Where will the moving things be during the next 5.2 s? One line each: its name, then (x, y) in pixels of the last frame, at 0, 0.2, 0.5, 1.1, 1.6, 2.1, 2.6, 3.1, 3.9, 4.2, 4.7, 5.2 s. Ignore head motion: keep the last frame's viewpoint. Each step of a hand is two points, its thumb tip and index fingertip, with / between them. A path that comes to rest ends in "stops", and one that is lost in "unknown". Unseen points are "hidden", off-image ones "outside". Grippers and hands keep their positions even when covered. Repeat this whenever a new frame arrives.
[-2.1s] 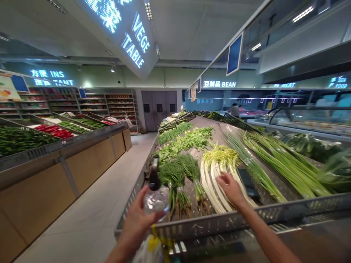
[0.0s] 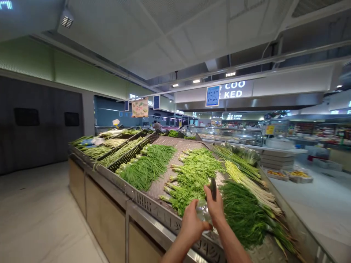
clear spray bottle with black nozzle: (208, 202) (203, 192) (193, 188) (183, 182) (182, 188) (184, 190) (188, 187) (186, 194) (179, 195) (175, 204) (178, 236) (161, 261)
left hand: (209, 229)/(197, 200) (203, 215)/(194, 190) (195, 208)/(187, 188) (183, 199)/(180, 182) (179, 206)/(179, 187) (182, 205)/(183, 187) (186, 202)/(185, 187) (185, 210)/(184, 193) (176, 214)/(178, 195) (172, 223)/(173, 202) (176, 260)/(177, 231) outside/(158, 260)
right hand: (205, 187)/(206, 187) (201, 177)/(203, 178) (192, 173)/(194, 176) (181, 169)/(186, 170) (180, 172)/(184, 176) (183, 176)/(188, 177) (187, 172)/(189, 177) (184, 181)/(187, 183) (177, 182)/(182, 183) (173, 187)/(177, 191) (176, 211)/(183, 208) (163, 231)/(168, 231)

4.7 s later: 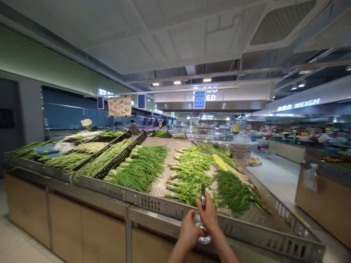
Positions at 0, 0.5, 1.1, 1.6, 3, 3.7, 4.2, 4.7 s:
clear spray bottle with black nozzle: (202, 215) (195, 236) (189, 253) (195, 250) (189, 217) (188, 213) (191, 211) (188, 204)
left hand: (204, 232)/(198, 213) (196, 262)/(190, 237) outside/(186, 254) outside/(194, 249) (192, 244)/(189, 215) (190, 240)/(186, 210) (193, 236)/(189, 207) unknown
right hand: (197, 196)/(200, 194) (192, 213)/(193, 213) (185, 228)/(188, 229) (192, 227)/(198, 223) (184, 198)/(188, 198) (183, 196)/(188, 191) (186, 191)/(191, 189) (184, 185)/(188, 184)

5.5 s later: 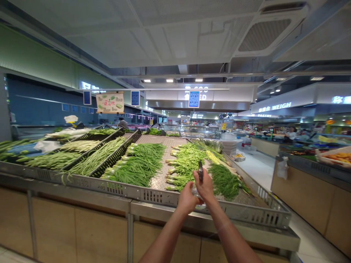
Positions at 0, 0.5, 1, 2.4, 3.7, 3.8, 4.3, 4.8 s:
clear spray bottle with black nozzle: (199, 186) (205, 188) (207, 190) (202, 194) (195, 198) (195, 199) (198, 204) (199, 209)
left hand: (203, 203)/(196, 184) (207, 206)/(201, 186) (209, 209)/(203, 189) (205, 213)/(197, 192) (198, 218)/(192, 197) (198, 219)/(193, 199) (202, 225)/(196, 202) (202, 228)/(198, 205)
right hand: (195, 171)/(197, 171) (202, 172)/(203, 173) (203, 174)/(205, 175) (199, 178)/(201, 180) (190, 182)/(193, 182) (190, 184)/(193, 182) (193, 189)/(196, 188) (195, 194)/(199, 189)

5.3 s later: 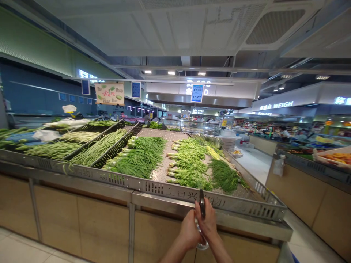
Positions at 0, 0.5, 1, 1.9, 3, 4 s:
clear spray bottle with black nozzle: (201, 220) (204, 219) (204, 212) (200, 202) (196, 192) (201, 192)
left hand: (204, 241)/(201, 215) (206, 237)/(204, 216) (207, 228)/(204, 207) (202, 216)/(200, 196) (198, 209)/(195, 189) (203, 210)/(198, 189)
right hand: (197, 202)/(199, 201) (200, 203)/(203, 200) (201, 197)/(204, 193) (197, 189)/(201, 183) (193, 179)/(196, 175) (197, 177)/(200, 175)

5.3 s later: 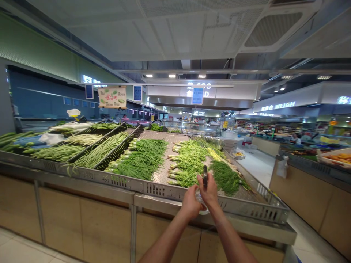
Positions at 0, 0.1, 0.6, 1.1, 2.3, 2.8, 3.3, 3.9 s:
clear spray bottle with black nozzle: (203, 191) (203, 191) (204, 192) (204, 196) (199, 200) (198, 200) (201, 212) (205, 216)
left hand: (205, 209)/(200, 188) (205, 209)/(201, 189) (206, 210)/(202, 189) (206, 215)/(202, 193) (202, 216)/(198, 197) (200, 220)/(195, 198) (204, 232)/(200, 209) (207, 235)/(203, 212)
right hand: (199, 176)/(202, 175) (199, 176)/(202, 175) (200, 176)/(202, 177) (200, 182)/(203, 179) (194, 185)/(196, 181) (194, 184)/(196, 185) (197, 196)/(200, 192) (201, 201)/(204, 197)

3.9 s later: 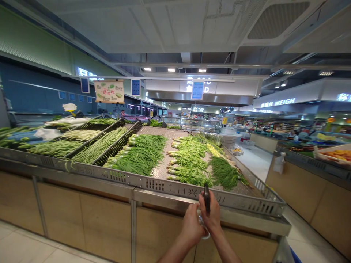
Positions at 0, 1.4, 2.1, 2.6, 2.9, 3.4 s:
clear spray bottle with black nozzle: (204, 211) (200, 189) (204, 184) stops
left hand: (206, 229)/(203, 207) (201, 204)/(198, 185) (206, 202)/(200, 181) (206, 200)/(201, 180) (206, 202)/(201, 181) (206, 203)/(200, 183)
right hand: (201, 196)/(203, 192) (196, 175)/(199, 171) (201, 170)/(203, 173) (201, 169)/(204, 168) (202, 169)/(204, 172) (199, 171)/(202, 170)

